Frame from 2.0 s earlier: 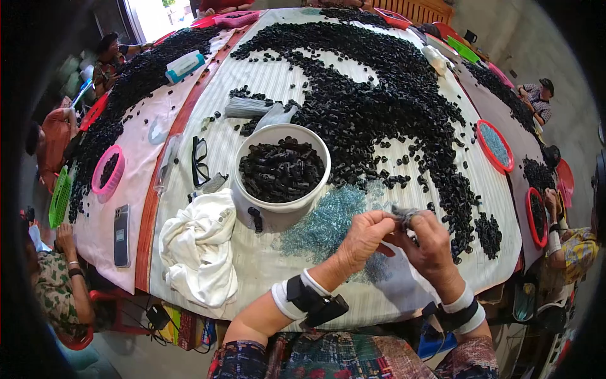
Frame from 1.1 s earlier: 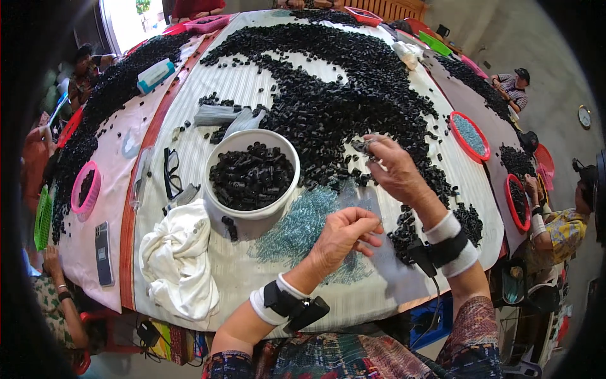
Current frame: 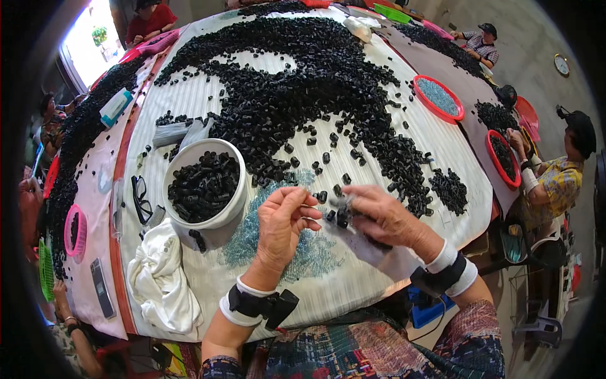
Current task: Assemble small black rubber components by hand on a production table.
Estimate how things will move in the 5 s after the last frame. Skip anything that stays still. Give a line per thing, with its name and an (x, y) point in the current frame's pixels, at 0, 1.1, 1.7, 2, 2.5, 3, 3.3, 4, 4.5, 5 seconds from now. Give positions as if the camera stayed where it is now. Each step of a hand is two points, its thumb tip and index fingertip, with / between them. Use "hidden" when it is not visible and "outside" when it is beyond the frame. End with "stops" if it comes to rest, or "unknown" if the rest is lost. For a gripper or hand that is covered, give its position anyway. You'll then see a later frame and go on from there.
small black rubber cap: hidden hidden hidden hidden hidden hidden (318, 195) (310, 187) (331, 199) (334, 204)
left hand: (296, 189)/(305, 193) (281, 182)/(291, 191) (276, 181)/(285, 189) (276, 181)/(286, 189) (282, 185)/(291, 193) (303, 188)/(308, 188) (312, 196)/(315, 194) (308, 192)/(307, 186) (327, 207)/(327, 197) (331, 210)/(332, 200)
right hand: (359, 220)/(348, 205) (359, 200)/(355, 191) (329, 195)/(316, 187) (351, 182)/(347, 174) (345, 167)/(336, 156) (333, 185)/(329, 166) (341, 209)/(336, 193) (342, 210)/(337, 203) (344, 192)/(348, 158) (340, 202)/(343, 174)

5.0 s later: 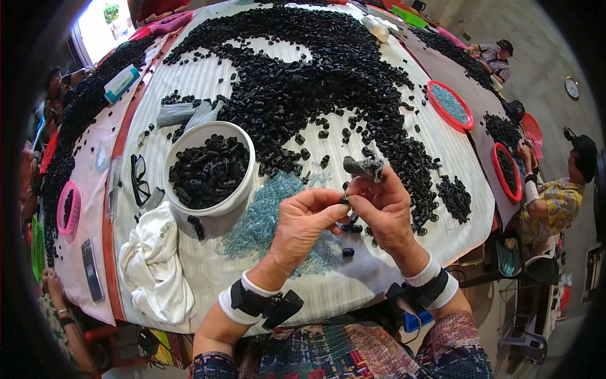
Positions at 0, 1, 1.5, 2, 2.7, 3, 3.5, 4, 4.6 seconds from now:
small black rubber cap: (345, 201) (345, 200) (344, 200) (327, 184) (329, 189) (330, 189) (332, 190) (345, 200) (346, 207)
left hand: (342, 207)/(343, 197) (342, 207)/(343, 197) (345, 208)/(346, 197) (326, 192)/(325, 184) (329, 194)/(327, 187) (327, 195)/(326, 188) (332, 198)/(330, 191) (344, 207)/(344, 199) (344, 211)/(343, 206)
right hand: (352, 199)/(358, 171) (359, 200)/(359, 187) (366, 199)/(360, 186) (380, 177)/(378, 171) (380, 177)/(380, 170) (376, 179)/(372, 172) (370, 180)/(368, 172) (364, 199)/(365, 192) (359, 210)/(357, 204)

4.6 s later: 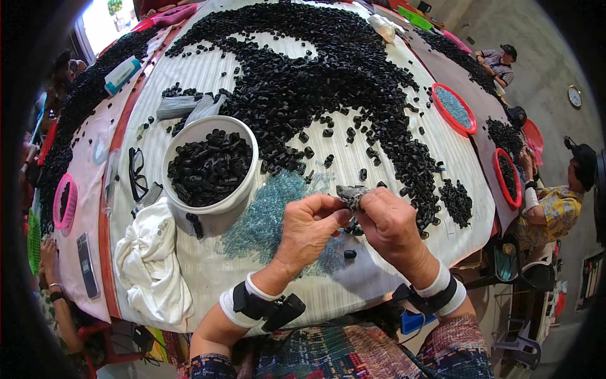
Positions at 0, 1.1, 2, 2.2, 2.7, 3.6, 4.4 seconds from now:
small black rubber cap: (349, 208) hidden (354, 219) (358, 226) (357, 216) (348, 214) (350, 210)
left hand: (347, 213)/(346, 207) (338, 207)/(341, 207) (349, 218)/(351, 221) (351, 222)/(352, 226) (350, 214)/(352, 215) (345, 224)/(347, 218) (344, 214)/(346, 212)
right hand: (363, 212)/(361, 206) (337, 221)/(352, 209) (349, 225)/(365, 220) (350, 229)/(368, 226) (354, 225)/(366, 218) (355, 214)/(362, 209) (358, 221)/(361, 207)

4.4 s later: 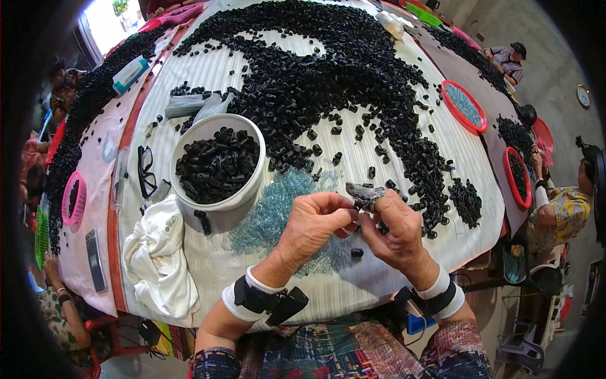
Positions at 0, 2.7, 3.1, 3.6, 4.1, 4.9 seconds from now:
left hand: (351, 213)/(354, 211) (323, 179)/(322, 173) (343, 200)/(341, 193) (342, 206)/(343, 205) (338, 190)/(342, 183) (320, 179)/(326, 176)
right hand: (366, 220)/(368, 206) (374, 222)/(366, 205) (343, 232)/(348, 191) (341, 226)/(347, 203) (390, 170)/(391, 159) (394, 202)/(391, 192)

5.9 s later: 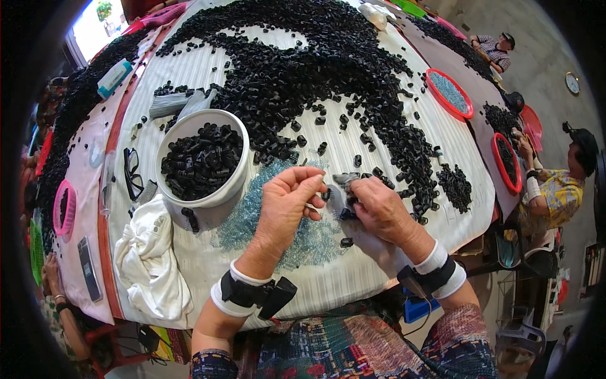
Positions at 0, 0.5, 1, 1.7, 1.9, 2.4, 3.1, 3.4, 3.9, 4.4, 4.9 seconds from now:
small black rubber cap: hidden (342, 197) (331, 184) (348, 197) (348, 197) (347, 198) (348, 196) (350, 196) (338, 183) (329, 179) (324, 175)
left hand: (316, 175)/(319, 172) (341, 199)/(340, 192) (322, 180)/(322, 179) (337, 197)/(341, 191) (342, 199)/(346, 191) (346, 205)/(345, 194) (344, 204)/(345, 196) (345, 204)/(346, 195) (332, 190)/(334, 181) (323, 185)/(326, 176) (318, 181)/(320, 174)
right hand: (361, 206)/(351, 186) (358, 204)/(355, 187) (371, 227)/(368, 217) (370, 201)/(373, 185) (364, 204)/(367, 191) (366, 204)/(360, 190) (363, 198)/(360, 176) (364, 197)/(364, 183) (392, 179)/(394, 168) (377, 186)/(372, 177) (357, 173)/(352, 165)

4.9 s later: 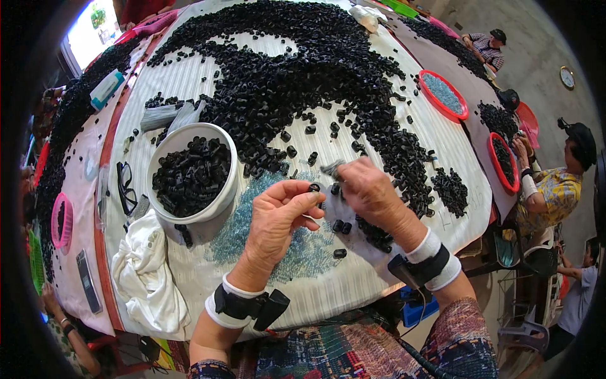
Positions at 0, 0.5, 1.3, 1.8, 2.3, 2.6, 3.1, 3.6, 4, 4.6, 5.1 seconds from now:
small black rubber cap: (314, 188) (313, 189) (317, 191) (319, 193) (322, 195) (323, 196) (322, 195) (330, 196) (330, 198) (333, 202) (320, 194)
right hand: (349, 183)/(343, 176) (382, 161)/(383, 156) (377, 172)/(375, 163) (363, 176)/(357, 165) (350, 191)/(350, 180) (341, 202)/(341, 191) (336, 196)/(333, 185) (345, 190)/(349, 180) (346, 198)/(350, 191) (344, 205)/(345, 199) (323, 216)/(334, 193)

